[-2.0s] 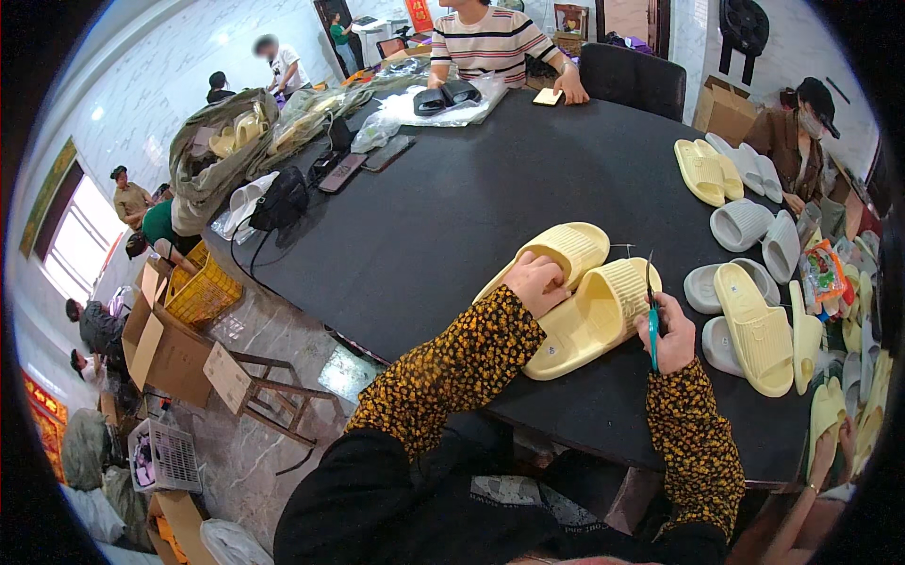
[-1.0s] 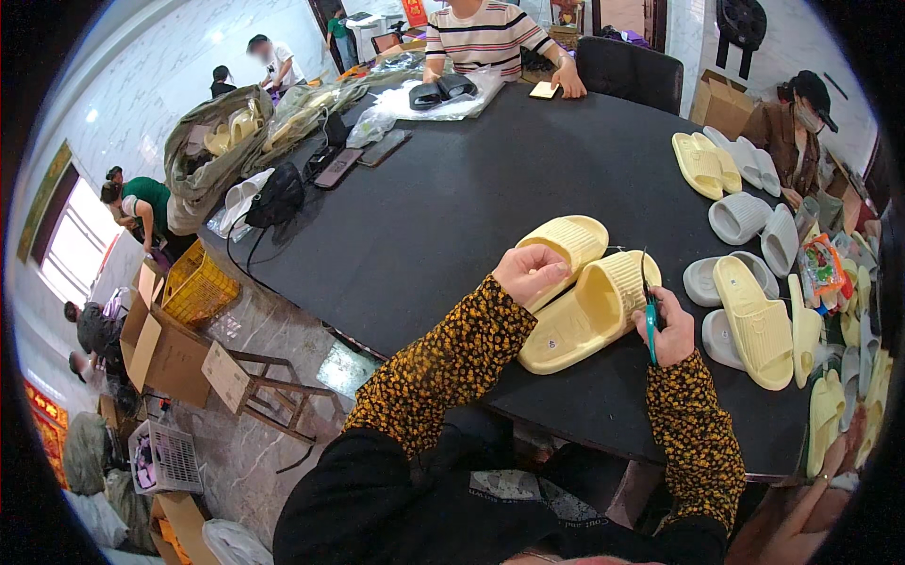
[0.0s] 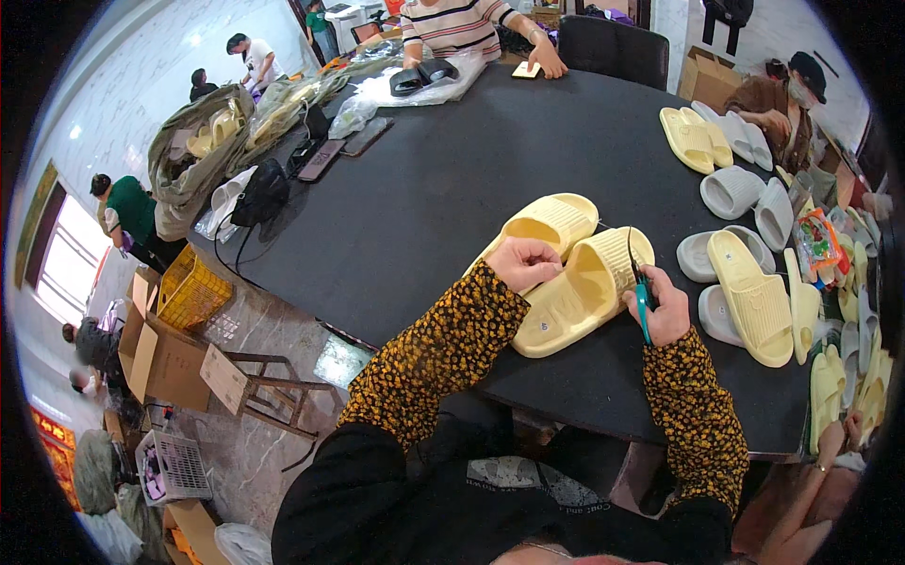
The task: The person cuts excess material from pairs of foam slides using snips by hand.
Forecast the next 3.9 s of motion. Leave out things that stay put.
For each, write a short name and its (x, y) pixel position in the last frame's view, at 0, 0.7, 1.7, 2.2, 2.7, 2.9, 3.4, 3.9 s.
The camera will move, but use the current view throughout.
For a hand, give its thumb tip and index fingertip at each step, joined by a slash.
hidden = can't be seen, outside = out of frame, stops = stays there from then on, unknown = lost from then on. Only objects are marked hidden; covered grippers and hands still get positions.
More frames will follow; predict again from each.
tied pair of yellow foam slides: (574, 278) (574, 278) (574, 278) (573, 270) (547, 238) (545, 240) (547, 242) (573, 245)
teal-handled snips: (639, 288) (638, 281) (666, 263) (660, 241) (641, 266) (632, 275) (631, 286) (665, 252)
left hand: (556, 273)/(558, 270) (547, 247)/(548, 252) (559, 238)/(557, 241) (579, 277)/(557, 259) (527, 223)/(527, 217) (533, 234)/(536, 224) (534, 237)/(537, 226) (541, 254)/(560, 244)
right hand: (627, 297)/(640, 270) (625, 292)/(641, 266) (651, 269)/(672, 247) (644, 251)/(661, 236) (624, 286)/(639, 255) (617, 294)/(633, 267) (619, 301)/(635, 279) (652, 266)/(668, 237)

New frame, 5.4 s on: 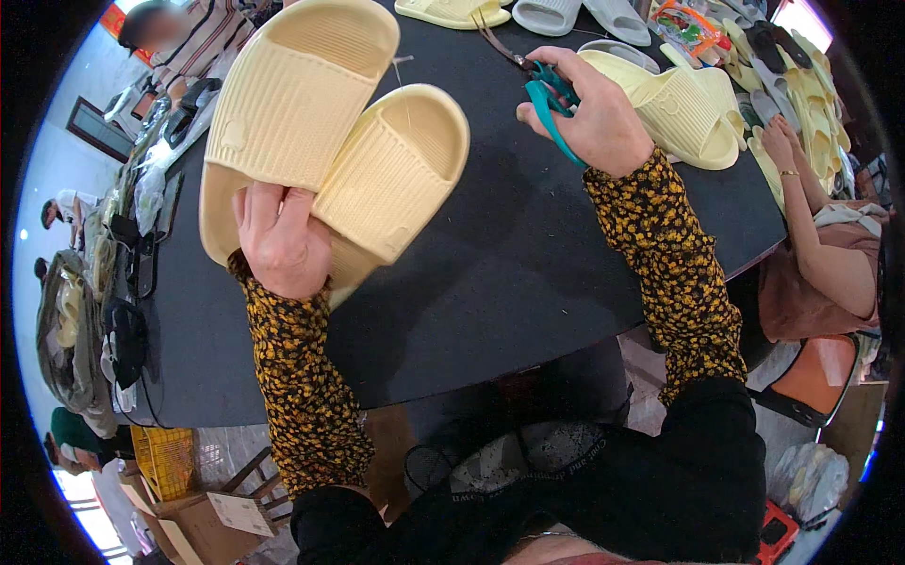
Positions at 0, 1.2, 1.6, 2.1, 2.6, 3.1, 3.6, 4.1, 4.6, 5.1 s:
tied pair of yellow foam slides: (328, 148) (348, 152) (348, 152) (347, 150) (415, 254) (521, 387) (493, 416) (476, 445) (475, 455) (471, 452)
teal-handled snips: (539, 79) (516, 95) (519, 96) (519, 94) (633, 155) (653, 335) (625, 409) (609, 444) (613, 447) (605, 451)
left hand: (306, 197)/(314, 171) (331, 187)/(330, 166) (332, 187)/(329, 167) (331, 187)/(327, 166) (390, 264)/(385, 250) (500, 385)/(498, 370) (477, 434)/(475, 425) (471, 456)/(454, 451) (468, 466)/(456, 466) (463, 468)/(454, 465)
right hand: (521, 112)/(532, 59) (506, 123)/(516, 80) (511, 121)/(517, 78) (512, 114)/(516, 74) (607, 180)/(614, 130) (629, 355)/(644, 312) (620, 420)/(636, 396) (606, 458)/(612, 436) (618, 456)/(616, 439) (608, 461)/(604, 443)

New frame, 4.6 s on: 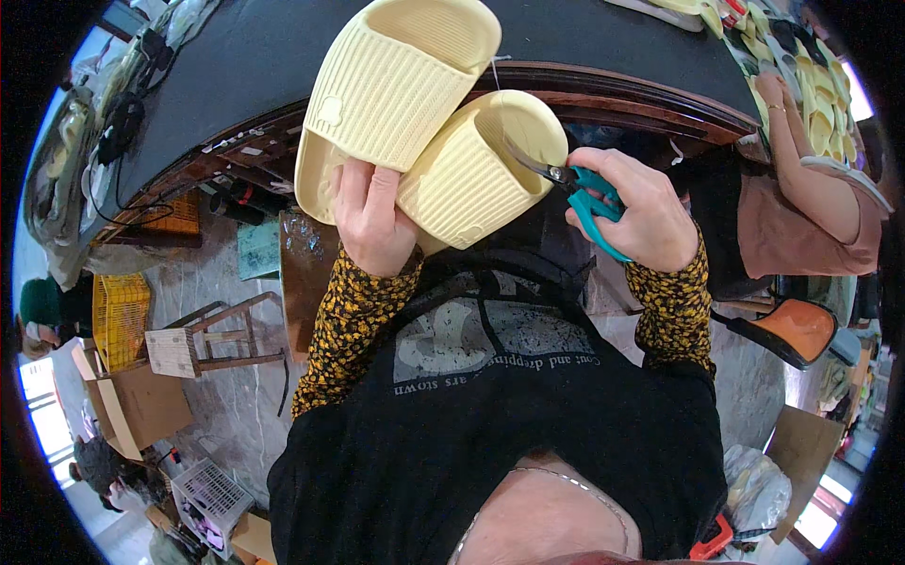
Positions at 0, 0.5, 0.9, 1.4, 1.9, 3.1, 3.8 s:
tied pair of yellow foam slides: (421, 134) (418, 134) (414, 129) (409, 128) (408, 133) (407, 119) (380, 123)
teal-handled snips: (574, 184) (565, 193) (558, 193) (555, 191) (541, 191) (538, 184) (530, 176)
left hand: (410, 167)/(398, 132) (404, 175)/(396, 137) (402, 176)/(392, 140) (405, 172)/(394, 155) (399, 168)/(380, 126) (407, 163)/(386, 128) (368, 158)/(360, 126)
right hand: (581, 211)/(577, 162) (568, 218)/(564, 173) (563, 214)/(558, 174) (556, 212)/(554, 170) (545, 207)/(546, 170) (538, 195)/(541, 162) (529, 196)/(532, 151)

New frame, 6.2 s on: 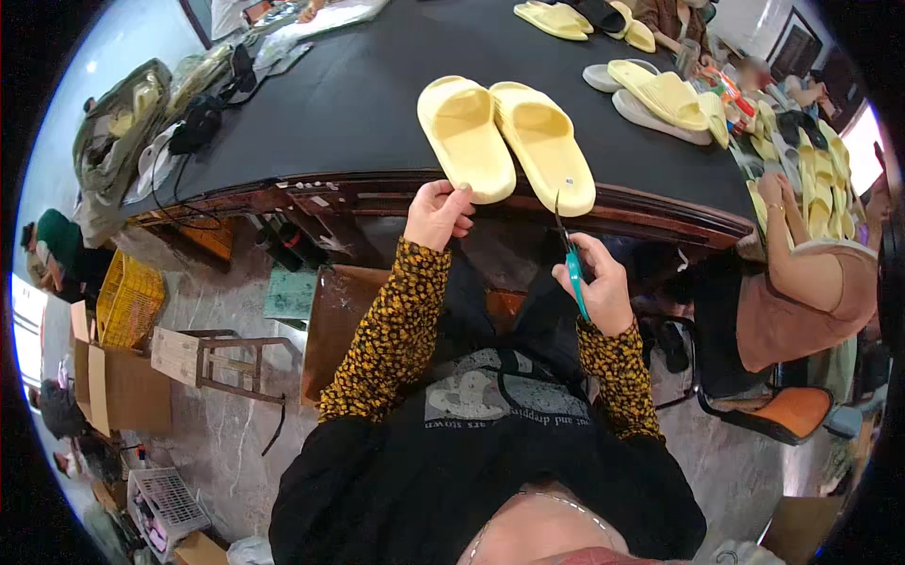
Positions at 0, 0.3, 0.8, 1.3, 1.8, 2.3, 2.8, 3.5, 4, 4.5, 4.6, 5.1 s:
tied pair of yellow foam slides: (503, 138) (504, 145) (499, 153) (499, 153) (507, 155) (500, 150) (505, 152) (509, 153) (509, 153) (506, 151) (518, 150) (530, 143)
teal-handled snips: (570, 254) (580, 256) (609, 233) (608, 205) (575, 210) (583, 212) (580, 211) (578, 219) (600, 149) (573, 131) (582, 132) (593, 68)
left hand: (465, 186)/(459, 188) (465, 193)/(465, 195) (465, 219)/(465, 219) (466, 225)/(461, 221) (460, 228)/(457, 224) (472, 232)/(462, 218) (463, 228)/(457, 220) (449, 215)/(432, 198) (426, 137)/(402, 108) (477, 125)/(469, 96) (492, 121)/(485, 91) (506, 106)/(511, 87)
right hand: (556, 270)/(572, 239) (563, 267)/(578, 242) (594, 233)/(603, 219) (594, 201)/(603, 192) (556, 216)/(570, 201) (567, 214)/(574, 199) (563, 218)/(574, 199) (562, 234)/(573, 210) (587, 158)/(600, 137) (565, 139)/(574, 124) (574, 140)/(583, 124) (580, 76)/(592, 61)

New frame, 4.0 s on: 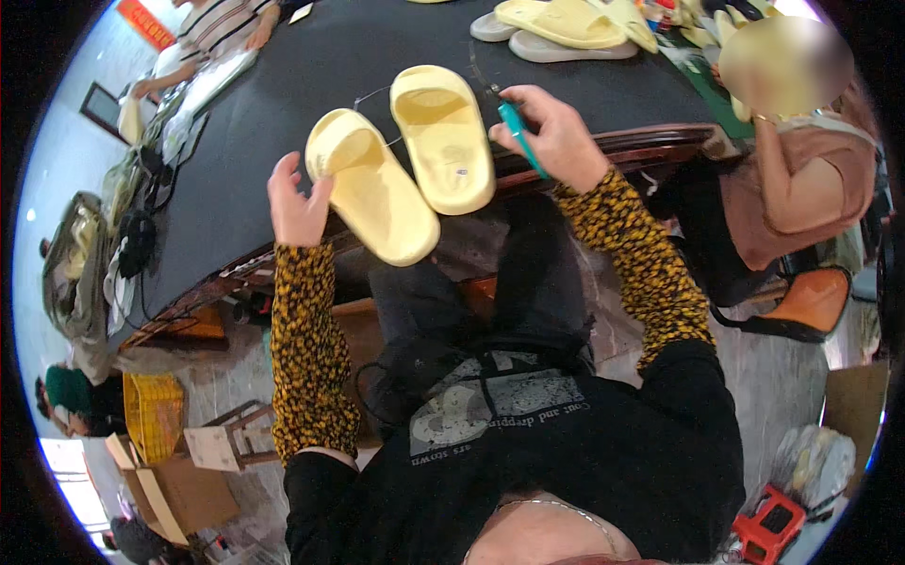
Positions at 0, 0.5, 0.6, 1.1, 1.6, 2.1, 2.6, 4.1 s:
tied pair of yellow foam slides: (406, 164) (409, 158) (421, 150) (431, 140) stops
teal-handled snips: (506, 114) (475, 101) (486, 98) (470, 25) (483, 58) (496, 50) (491, 54) (523, 55)
left hand: (327, 176)/(294, 156) (372, 139)/(355, 111) (386, 128)/(369, 98) (393, 107)/(395, 82) (396, 121)/(399, 99) (391, 100)/(396, 96) (386, 103)/(394, 102) (390, 72)/(398, 83)
right hand: (494, 132)/(503, 100) (469, 114)/(475, 92) (479, 110)/(485, 88) (458, 40)/(466, 18) (475, 70)/(485, 48) (486, 61)/(495, 38) (483, 62)/(493, 39) (508, 51)/(511, 33)

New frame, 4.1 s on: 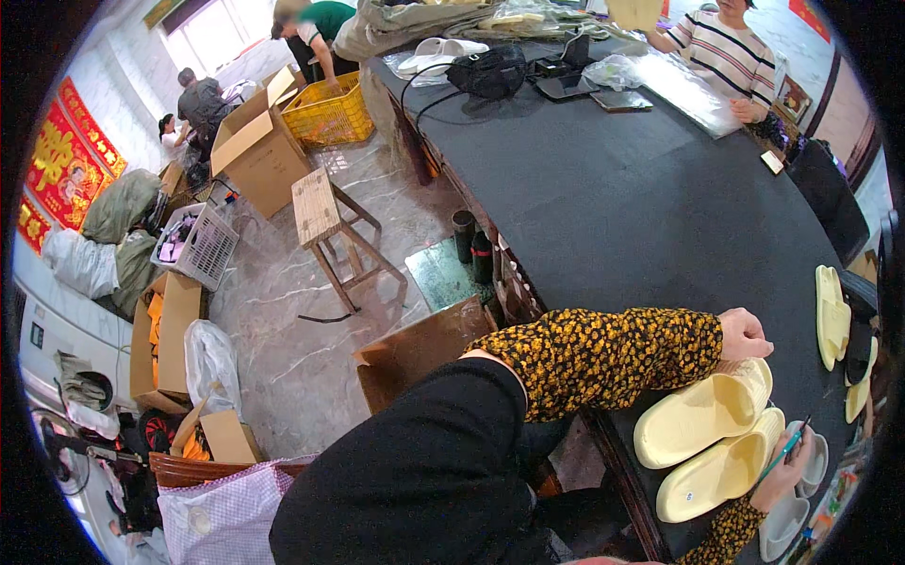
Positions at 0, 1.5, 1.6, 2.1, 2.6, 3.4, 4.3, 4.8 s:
teal-handled snips: (786, 448) (791, 443) (791, 443) (791, 447) (790, 424) (796, 408) stops
left hand: (766, 349)/(754, 352) (766, 354)/(753, 356) (765, 354)/(752, 357) (765, 361)/(754, 362) (757, 347)/(753, 343) (758, 338)/(754, 337) (757, 333)/(752, 338) (750, 345)/(753, 335)

